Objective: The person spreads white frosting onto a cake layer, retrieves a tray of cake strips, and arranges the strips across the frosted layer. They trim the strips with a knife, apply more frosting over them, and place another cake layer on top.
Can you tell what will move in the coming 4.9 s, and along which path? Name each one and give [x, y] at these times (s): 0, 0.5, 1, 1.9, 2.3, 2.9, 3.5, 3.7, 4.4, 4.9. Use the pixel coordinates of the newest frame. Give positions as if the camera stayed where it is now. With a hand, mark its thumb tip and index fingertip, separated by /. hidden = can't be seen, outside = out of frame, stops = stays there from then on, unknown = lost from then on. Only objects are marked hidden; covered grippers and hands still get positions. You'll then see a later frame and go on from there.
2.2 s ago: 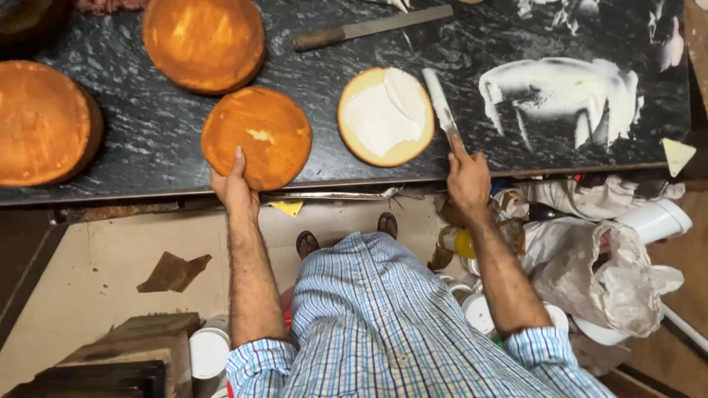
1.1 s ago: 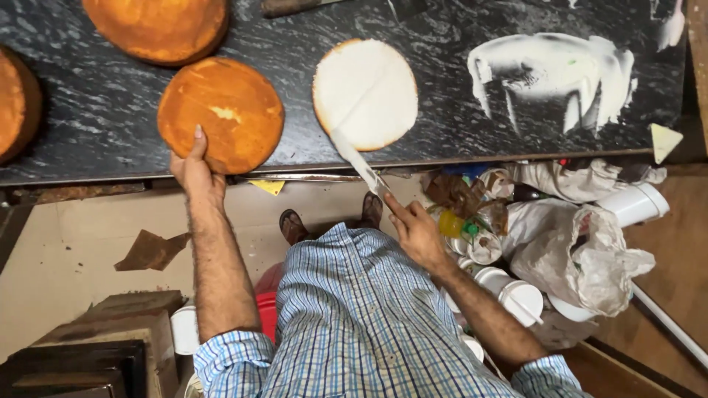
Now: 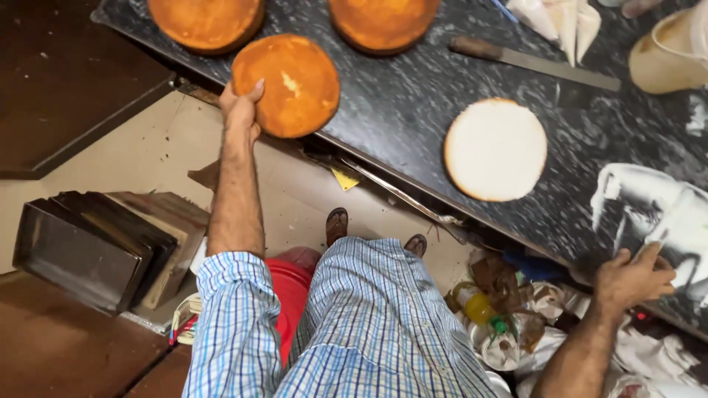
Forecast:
blue-handled frosting spatula: [653, 243] [644, 270] stops
black baking tray of cake strips: hidden hidden hidden [340, 163] [321, 236] [274, 311] [272, 325] [269, 319] stops
left hand: [262, 84]/[251, 73] [244, 108]/[204, 103] [288, 252]/[283, 249] [302, 278]/[305, 274] [277, 345]/[274, 344] [308, 365]/[320, 368] [283, 379]/[286, 373] outside/[284, 387] outside [264, 344]/[260, 360]
right hand: [626, 253]/[652, 243] [323, 181]/[318, 168] [332, 242]/[316, 237] [369, 190]/[368, 194] [373, 240]/[373, 238] [253, 282]/[250, 277] [280, 376]/[268, 375] [264, 353]/[256, 350] [260, 319]/[245, 312] [258, 328]/[250, 327]

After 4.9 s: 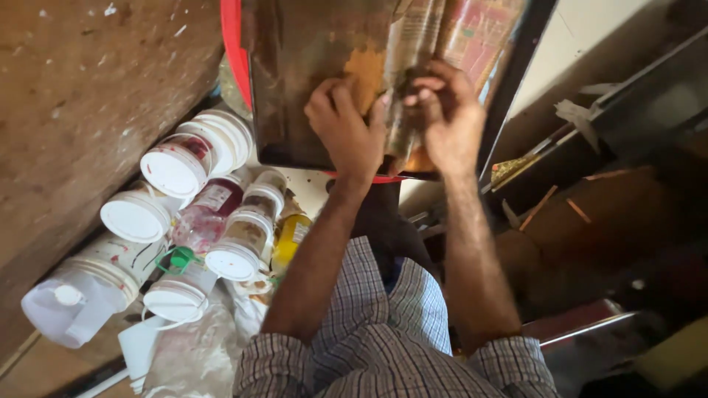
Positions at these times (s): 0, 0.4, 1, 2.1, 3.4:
greasy brown paper sheet: [326, 66] [255, 86] [243, 77] hidden hidden
long brown-crusted cake strip: hidden [330, 88] [328, 51] outside outside
left hand: [383, 100]/[350, 83] [248, 107]/[204, 94] [352, 61]/[306, 51] outside outside
right hand: [424, 94]/[429, 67] [393, 107]/[434, 63] [482, 135]/[496, 113] outside outside

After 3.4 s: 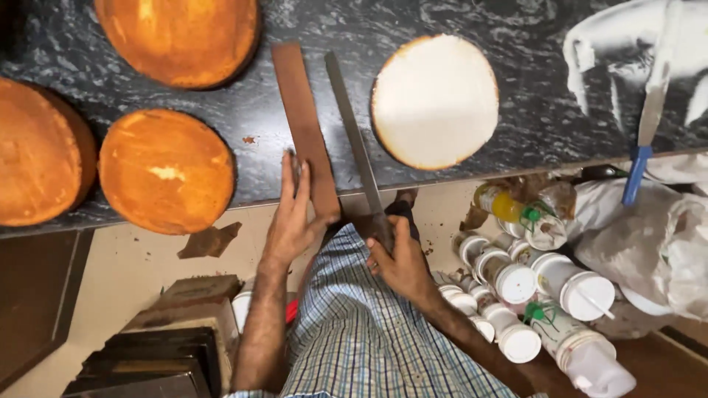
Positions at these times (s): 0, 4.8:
long brown-crusted cake strip: [305, 130] [329, 148]
long wooden-handled knife: [357, 149] [340, 155]
left hand: [336, 215]/[307, 155] [312, 107]/[309, 99]
right hand: [371, 241]/[383, 223] [350, 227]/[363, 218]

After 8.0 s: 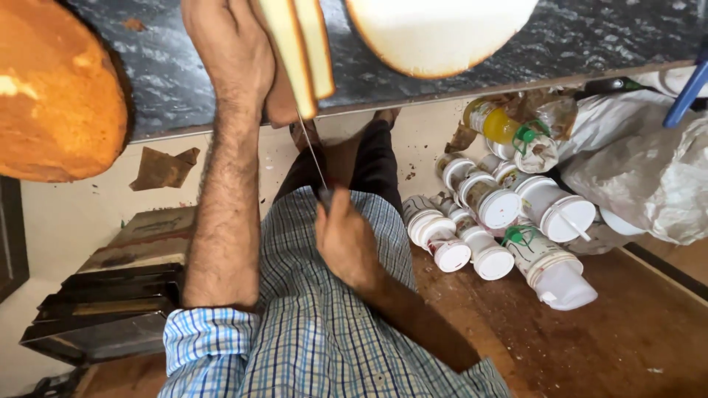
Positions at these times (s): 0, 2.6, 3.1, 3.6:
long wooden-handled knife: [305, 130] [291, 91] [286, 90] [293, 123]
right hand: [317, 203]/[335, 186] [299, 173]/[321, 157] [298, 173]/[317, 162] [296, 180]/[314, 168]

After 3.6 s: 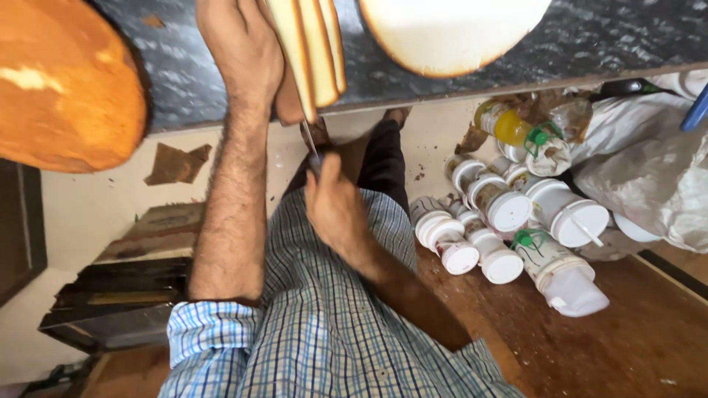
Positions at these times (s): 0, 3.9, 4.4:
long wooden-handled knife: [304, 119] outside outside
thin pale cake slice: [294, 55] outside outside
thin pale cake slice: [317, 50] [317, 50] outside
right hand: [306, 176]/[324, 164] outside outside

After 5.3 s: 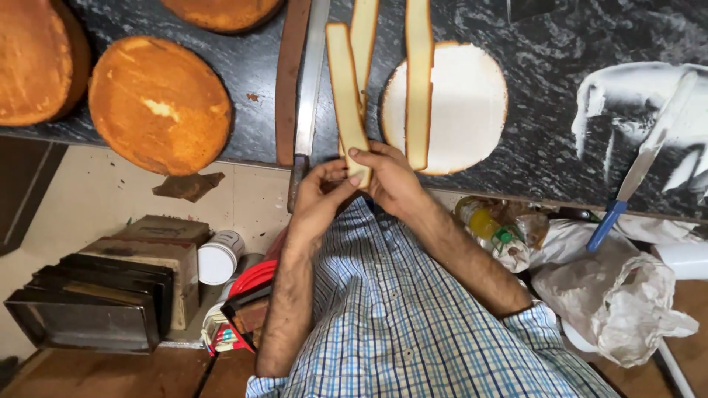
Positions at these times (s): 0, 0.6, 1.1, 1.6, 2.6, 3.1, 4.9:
thin pale cake slice: [346, 104] [448, 129] [440, 120] [439, 134] [439, 115] stops
thin pale cake slice: [363, 46] [363, 46] [363, 46] [363, 46] [360, 67] [341, 118] [478, 99]
left hand: [355, 176]/[345, 158] [461, 69]/[455, 46] [450, 49]/[434, 42] unknown
right hand: [355, 151]/[347, 149] [450, 200]/[449, 186] [449, 190]/[447, 181] [439, 194]/[435, 187] [492, 189]/[494, 171] [357, 181]/[370, 160] [468, 163]/[478, 160]

